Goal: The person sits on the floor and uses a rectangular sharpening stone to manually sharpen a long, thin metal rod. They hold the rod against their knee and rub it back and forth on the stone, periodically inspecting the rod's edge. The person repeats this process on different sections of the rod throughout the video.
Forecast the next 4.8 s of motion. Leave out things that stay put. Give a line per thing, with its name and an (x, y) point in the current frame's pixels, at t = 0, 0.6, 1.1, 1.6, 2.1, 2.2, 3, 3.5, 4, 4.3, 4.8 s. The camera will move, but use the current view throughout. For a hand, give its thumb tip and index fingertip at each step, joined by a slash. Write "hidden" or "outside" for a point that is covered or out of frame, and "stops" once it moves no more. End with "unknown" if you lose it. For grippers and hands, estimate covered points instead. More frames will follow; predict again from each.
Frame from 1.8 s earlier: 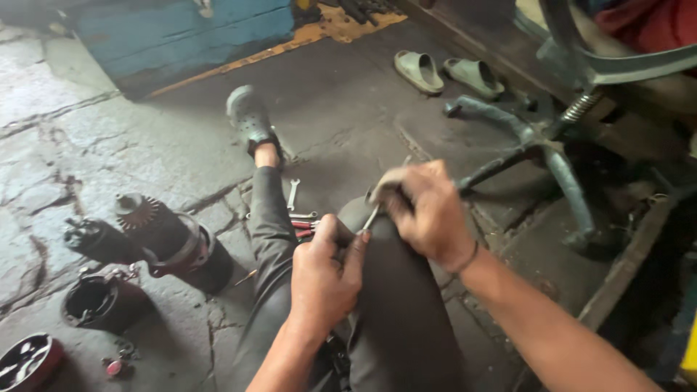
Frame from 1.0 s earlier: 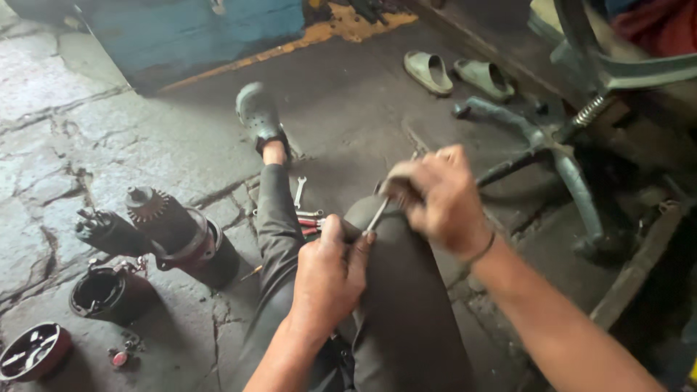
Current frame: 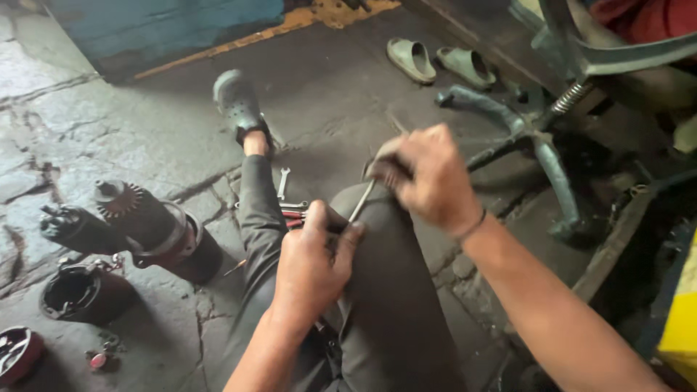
long thin metal rod: (360, 204) (374, 199) (368, 200) (371, 209) (372, 203) (367, 209) (368, 235) (379, 223) (392, 212) (371, 205) (349, 184)
flat gray rectangular sharpening stone: (386, 163) (410, 148) (396, 157) (397, 165) (397, 168) (390, 187) (358, 199) (362, 125) (493, 140) (511, 147) (530, 169)
left hand: (361, 229)/(337, 232) (361, 226)/(342, 228) (354, 226)/(341, 229) (365, 233)/(340, 236) (364, 226)/(342, 239) (364, 226)/(341, 238) (368, 242)/(347, 244) (367, 245)/(344, 252) (358, 239)/(347, 251) (336, 231)/(338, 252) (329, 230)/(323, 234)
right hand: (374, 171)/(382, 164) (384, 162)/(395, 155) (382, 166)/(384, 166) (383, 178)/(385, 173) (387, 172)/(387, 170) (388, 175)/(390, 170) (367, 169)/(364, 166) (359, 123)/(371, 128) (508, 116)/(489, 133) (508, 140)/(508, 142) (543, 162)/(522, 170)

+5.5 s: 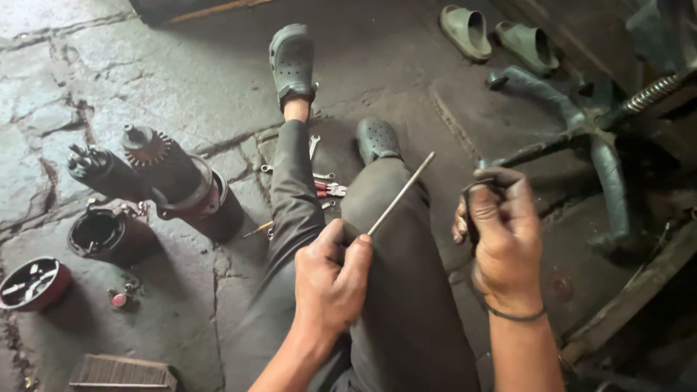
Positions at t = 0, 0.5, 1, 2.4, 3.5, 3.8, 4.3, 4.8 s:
long thin metal rod: (394, 203) (401, 215) (395, 223) (398, 221) (402, 221) (400, 221) (403, 217) (363, 239)
flat gray rectangular sharpening stone: (470, 207) (442, 205) (437, 194) (444, 193) (442, 190) (450, 191) (454, 182) (461, 237)
left hand: (365, 235)/(354, 257) (369, 242)/(358, 262) (370, 240)/(359, 261) (378, 233)/(363, 265) (381, 235)/(363, 265) (378, 236)/(363, 265) (378, 234)/(365, 268) (332, 270)/(336, 308)
right hand: (474, 189)/(476, 180) (436, 193)/(442, 191) (414, 191)/(427, 187) (407, 191)/(430, 193) (415, 183)/(446, 182) (411, 190)/(438, 191) (411, 191)/(433, 190) (474, 210)/(477, 221)

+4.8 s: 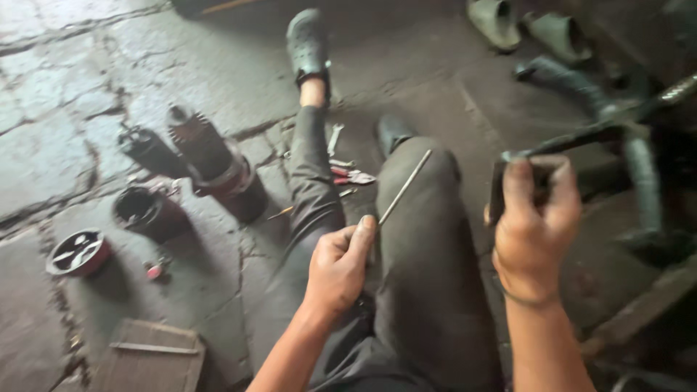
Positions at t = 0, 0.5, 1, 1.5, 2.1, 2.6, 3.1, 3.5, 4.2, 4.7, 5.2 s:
long thin metal rod: (401, 193) (378, 223) (395, 254) (392, 265) (389, 263) (334, 240) (371, 249) (377, 258) (362, 268) (535, 190) (477, 189)
flat gray rectangular sharpening stone: (498, 189) (406, 303) (403, 287) (437, 280) (435, 277) (431, 275) (415, 283) (398, 297) (398, 314) (422, 259) (438, 161)
left hand: (371, 218)/(372, 255) (347, 267)/(345, 300) (357, 283)/(355, 322) (370, 304)/(368, 331) (348, 297)/(355, 327) (337, 288)/(332, 312) (394, 313)/(374, 312) (408, 324)/(385, 300) (377, 311)/(381, 324) (410, 267)/(405, 267) (435, 167)/(426, 154)
right hand: (512, 162)/(515, 174) (391, 268)/(371, 263) (379, 277)/(373, 271) (428, 232)/(412, 229) (433, 231)/(415, 229) (493, 212)/(403, 203) (484, 229)/(391, 204) (459, 261)/(384, 220) (381, 276)/(353, 282) (539, 211)/(512, 191) (485, 221)/(485, 185)

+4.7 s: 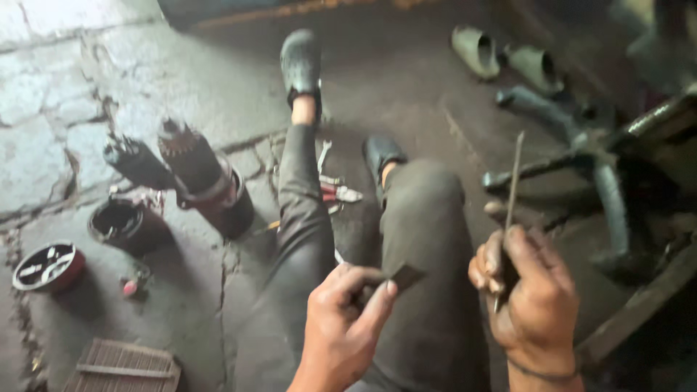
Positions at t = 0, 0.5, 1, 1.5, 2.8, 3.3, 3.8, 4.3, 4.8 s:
long thin metal rod: (510, 212) (455, 209) (443, 204) (439, 206) (445, 180) (450, 198) (449, 202) (446, 202) (442, 198)
flat gray rectangular sharpening stone: (403, 279) (418, 181) (428, 189) (429, 188) (430, 188) stops
left hand: (392, 287)/(386, 286) (416, 187)/(407, 174) (425, 197)/(412, 180) (420, 194)/(408, 182) (424, 196)/(411, 181) stops
right hand: (514, 232)/(489, 213) (462, 241)/(462, 205) (457, 238)/(453, 206) (452, 241)/(445, 209) (458, 200)/(455, 175) (461, 228)/(461, 212) (454, 234)/(460, 217) (455, 232)/(457, 206) (455, 231)/(452, 203)

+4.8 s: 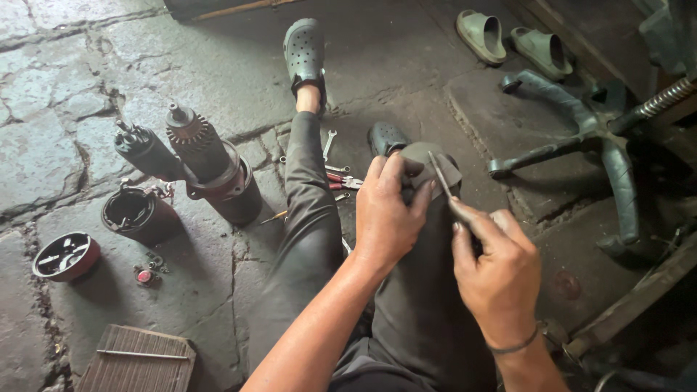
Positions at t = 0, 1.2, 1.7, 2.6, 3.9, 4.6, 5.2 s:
right hand: (459, 221)/(455, 193) (463, 221)/(457, 194) (464, 218)/(459, 193) (469, 217)/(464, 194) (458, 226)/(466, 216) (464, 207)/(469, 201) (461, 204)/(466, 197)

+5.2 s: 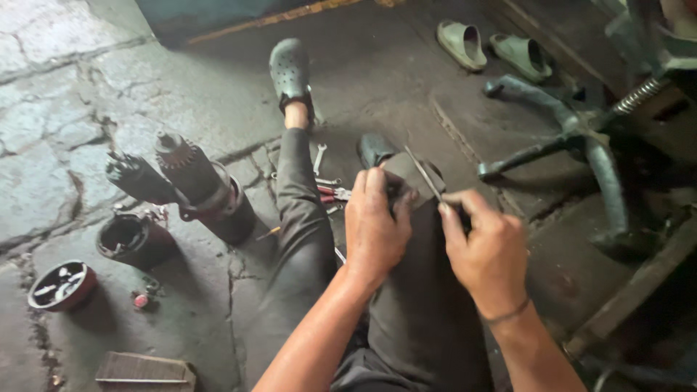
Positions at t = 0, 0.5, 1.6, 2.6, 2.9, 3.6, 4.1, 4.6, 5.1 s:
long thin metal rod: (431, 186) (428, 190) (427, 199) (419, 199) (408, 160) (424, 196) stops
right hand: (443, 208)/(448, 201) (441, 212)/(444, 204) (445, 220)/(446, 209) (440, 227)/(435, 210) (431, 188)/(426, 175) (446, 219)/(439, 203) (443, 214)/(437, 200) (442, 211)/(437, 195) (444, 210)/(438, 194)

